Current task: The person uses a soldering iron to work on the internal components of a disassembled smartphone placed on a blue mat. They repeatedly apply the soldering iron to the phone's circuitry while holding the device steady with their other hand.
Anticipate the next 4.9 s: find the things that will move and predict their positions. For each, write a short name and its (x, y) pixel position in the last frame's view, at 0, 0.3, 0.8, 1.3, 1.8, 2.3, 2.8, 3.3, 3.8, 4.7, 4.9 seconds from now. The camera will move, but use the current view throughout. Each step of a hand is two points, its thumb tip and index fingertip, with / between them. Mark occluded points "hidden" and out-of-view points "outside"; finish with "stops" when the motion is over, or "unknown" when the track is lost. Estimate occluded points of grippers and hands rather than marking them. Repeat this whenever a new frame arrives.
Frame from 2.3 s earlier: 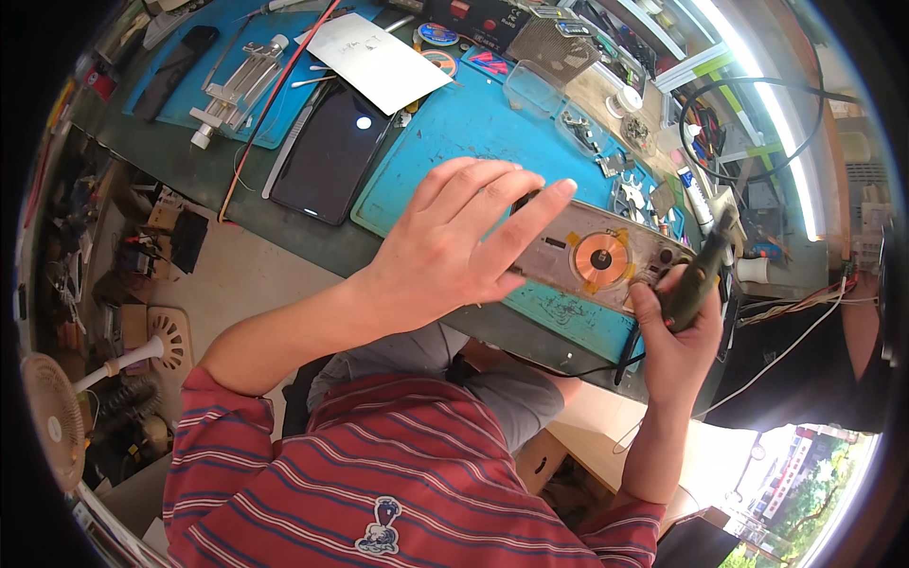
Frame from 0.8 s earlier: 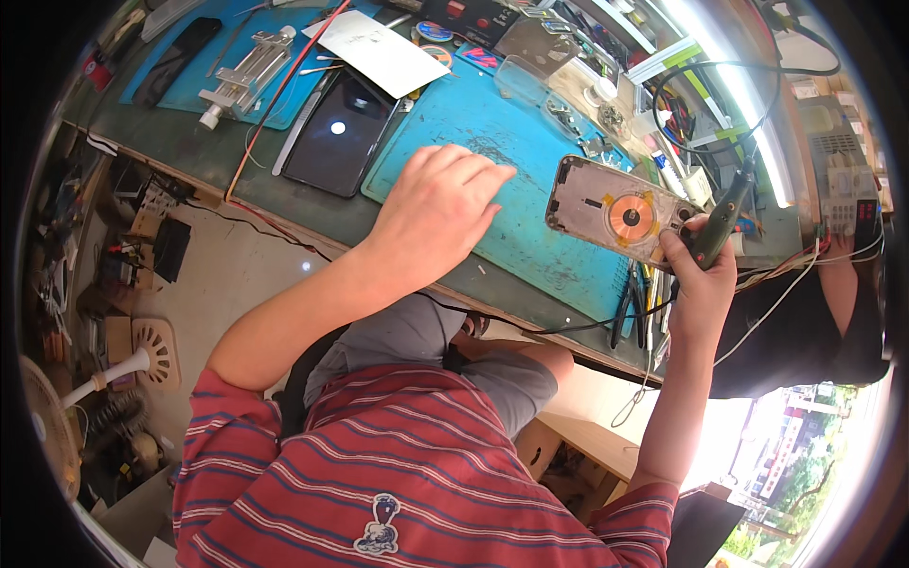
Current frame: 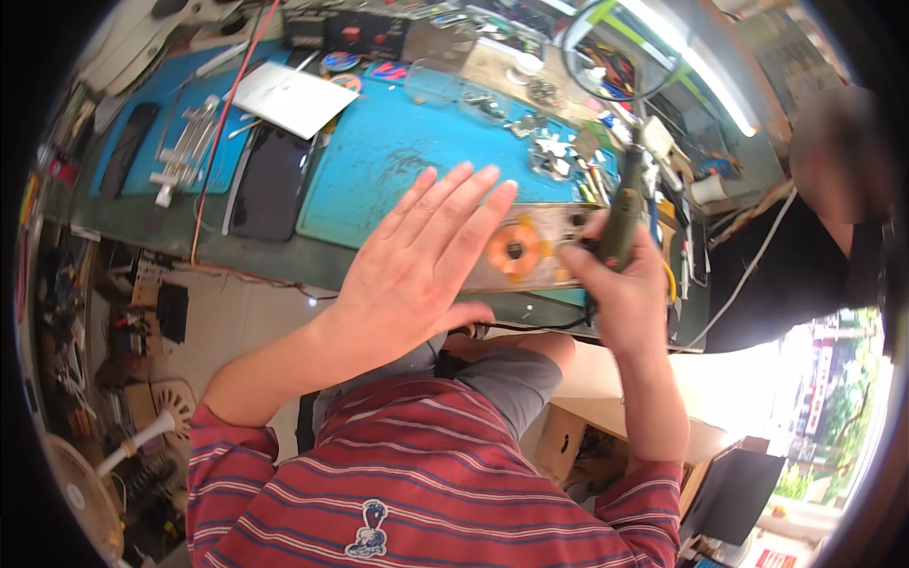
smartphone housing with copper coil: (514, 248) (427, 217) (348, 266) (302, 263) (263, 255) (262, 306) (223, 320) (200, 327) (230, 308) (471, 207) (474, 207)
green soldering-iron-style tool: (621, 220) (619, 232) (670, 272) (670, 272) (670, 272) (670, 272) (670, 272) (670, 272) (670, 272) (670, 272) (678, 259)
small yellow-bristled brush: hidden (683, 223) (663, 238) (701, 207) (521, 167) (552, 232) (425, 270) (403, 137) (566, 224) (674, 236) (676, 237)
left hand: (468, 293)/(502, 181) (379, 262)/(394, 159) (321, 312)/(309, 208) (279, 315)/(261, 217) (252, 314)/(224, 216) (238, 363)/(228, 257) (213, 376)/(189, 276) (200, 388)/(166, 291) (216, 367)/(199, 262) (426, 242)/(471, 165) (426, 244)/(474, 166)
right hand: (566, 247)/(583, 230) (561, 266)/(579, 239) (660, 242)/(668, 245) (705, 235)/(707, 227) (550, 196)/(547, 189) (588, 257)/(579, 252) (529, 237)/(507, 224) (439, 178)/(417, 165) (610, 282)/(593, 262) (659, 257)/(672, 252) (623, 273)/(655, 251)

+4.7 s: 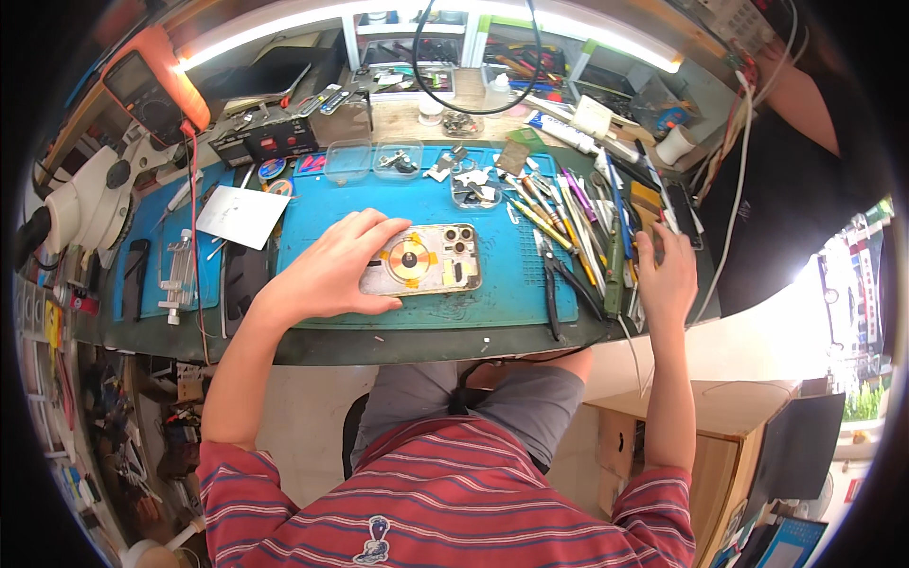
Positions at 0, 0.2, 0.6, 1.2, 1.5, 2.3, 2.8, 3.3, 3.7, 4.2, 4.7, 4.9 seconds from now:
green soldering-iron-style tool: (615, 273) (617, 249) (677, 275) (487, 258) (377, 244) (341, 239) (339, 241) (334, 239) (327, 238) (316, 273) (305, 353) (322, 346)
left hand: (388, 303)/(404, 222) (388, 305)/(407, 222) (390, 315)/(404, 253) (383, 341)/(380, 292) (355, 327)/(352, 292) (358, 329)/(355, 299) (359, 329)/(357, 300) (359, 329)/(357, 300) (359, 329)/(357, 300) (335, 315)/(333, 288) (306, 335)/(300, 333) (302, 362)/(301, 370)
right hand: (636, 239)/(652, 228) (600, 269)/(630, 234) (683, 283)/(688, 257) (575, 312)/(559, 258) (524, 289)/(484, 248) (505, 280)/(462, 244) (499, 283)/(457, 247) (497, 282)/(456, 243) (492, 285)/(449, 246) (497, 309)/(447, 275) (515, 341)/(457, 336) (530, 334)/(484, 315)

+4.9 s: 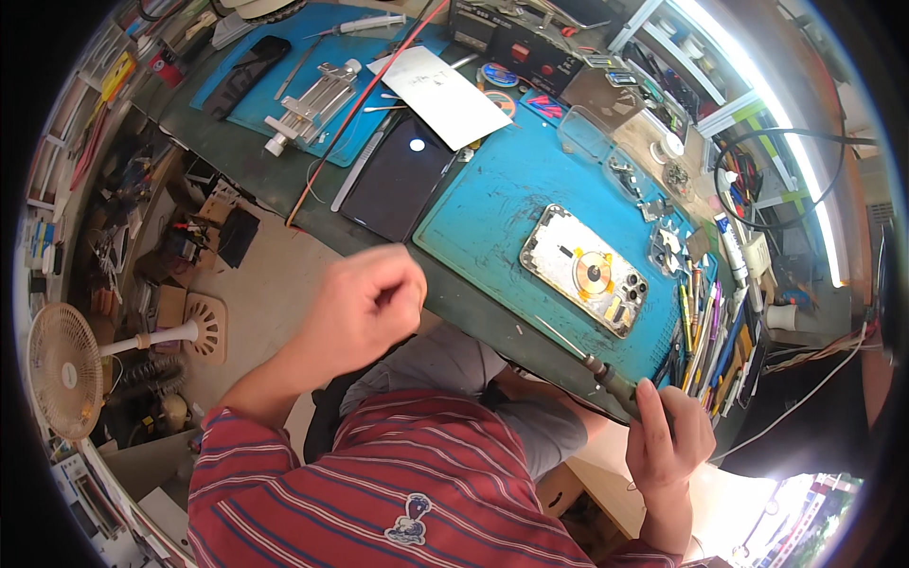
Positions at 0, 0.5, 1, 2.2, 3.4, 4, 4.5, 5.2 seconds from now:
green soldering-iron-style tool: (621, 389) (522, 396) (484, 405) (597, 319) (573, 331) (567, 325) (576, 312) (548, 426)
left hand: (418, 297)/(410, 304) (474, 313)/(518, 324) (424, 295)/(459, 326) (510, 305)/(526, 263) (506, 304)/(527, 264) (505, 303)/(526, 263) (505, 302)/(526, 262) (453, 360)/(466, 361)
right hand: (634, 406)/(634, 379) (529, 429)/(504, 383) (486, 445)/(463, 391) (608, 365)/(611, 312) (580, 389)/(586, 331) (574, 393)/(582, 330) (579, 378)/(591, 315) (566, 455)/(564, 424)

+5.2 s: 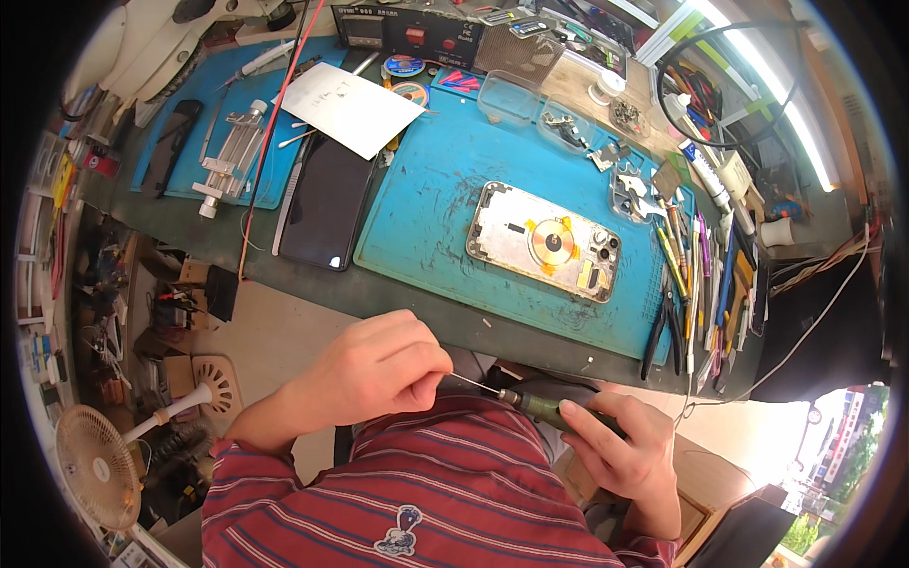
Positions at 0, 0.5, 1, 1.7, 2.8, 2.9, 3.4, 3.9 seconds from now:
smartphone housing with copper coil: (544, 241) (544, 241) (544, 241) (544, 241) (544, 241) (544, 241) (551, 243) (600, 233)
green soldering-iron-style tool: (547, 410) (612, 399) (581, 275) (577, 278) (670, 278) (675, 270) (643, 258) (674, 310)
left hand: (429, 368)/(439, 368) (365, 368)/(367, 369) (439, 289)/(441, 225) (455, 289)/(454, 215) (499, 284)/(535, 186) (501, 284)/(543, 190) (500, 267)/(573, 190) (524, 247)/(522, 120)
right hand: (575, 434)/(559, 407) (606, 414)/(616, 377) (606, 308)/(595, 260) (605, 311)/(592, 263) (631, 301)/(646, 291) (635, 296)/(648, 289) (607, 286)/(618, 271) (645, 294)/(661, 287)

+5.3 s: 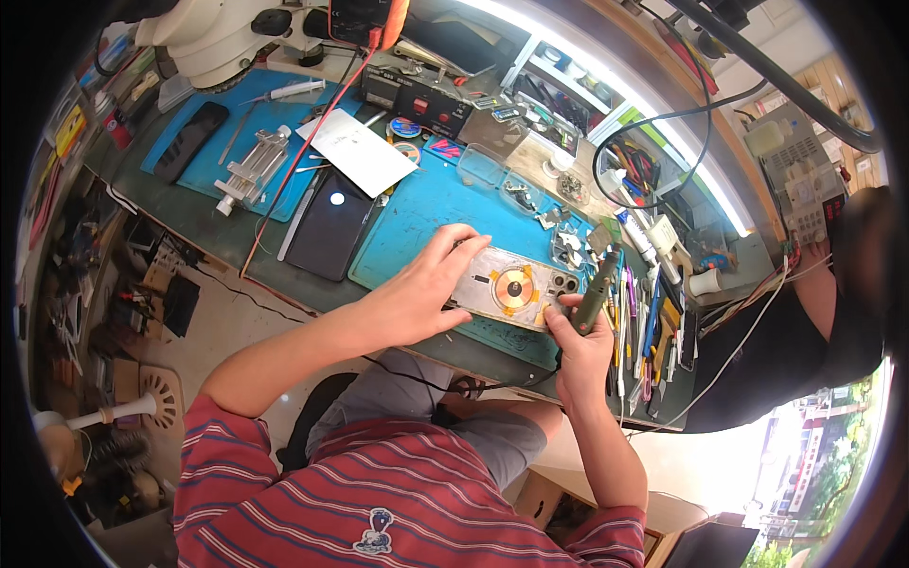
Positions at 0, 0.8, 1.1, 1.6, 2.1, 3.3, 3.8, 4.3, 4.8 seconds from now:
green soldering-iron-style tool: (595, 295) (548, 325) (534, 324) (529, 328) (529, 328) (528, 338) (548, 362) (511, 395) (533, 430)
left hand: (470, 318)/(489, 235) (405, 291)/(426, 267) (438, 311)/(442, 242) (438, 308)/(445, 245) unknown
right hand: (552, 310)/(561, 303) (558, 358)/(556, 310) (550, 349)/(542, 306) (547, 353)/(537, 311) (545, 353)/(536, 310) (545, 364)/(538, 321) (553, 397)/(561, 347) (529, 427)/(527, 385) (541, 449)/(543, 412)

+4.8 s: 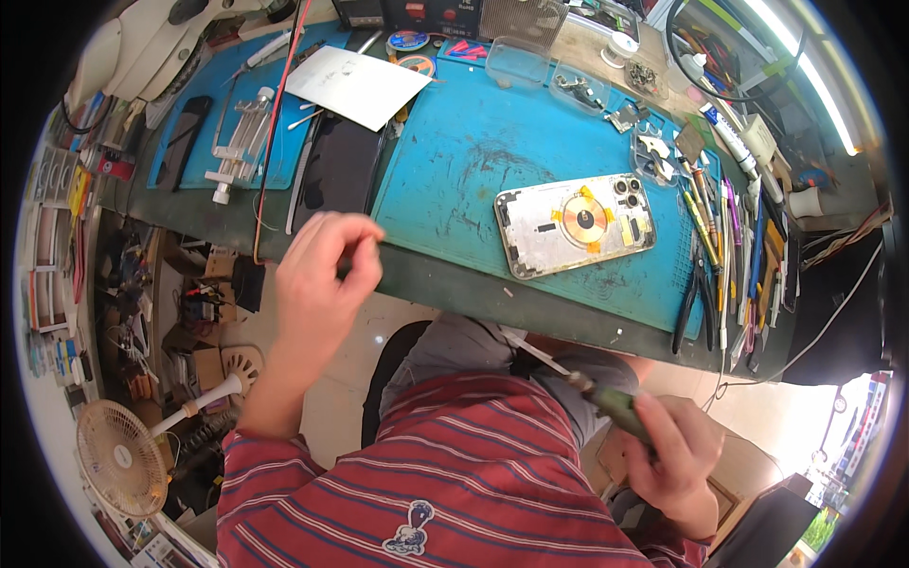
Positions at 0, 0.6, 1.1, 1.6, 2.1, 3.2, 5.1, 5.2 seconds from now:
green soldering-iron-style tool: (616, 406) (592, 326) (580, 339) (578, 343) (573, 346) (574, 454) (617, 300) (617, 300)
left hand: (385, 262)/(383, 258) (502, 297)/(488, 199) (501, 289)/(490, 191) (504, 288)/(490, 189) (503, 290)/(489, 190) (355, 293)/(354, 293) (491, 257)/(493, 153) (492, 257)/(492, 153)
right hand: (625, 425)/(630, 388) (612, 371)/(612, 315) (609, 385)/(603, 337) (606, 391)/(601, 343) (606, 392)/(602, 340) (601, 448)/(591, 432) (643, 335)/(635, 289) (642, 333)/(635, 287)

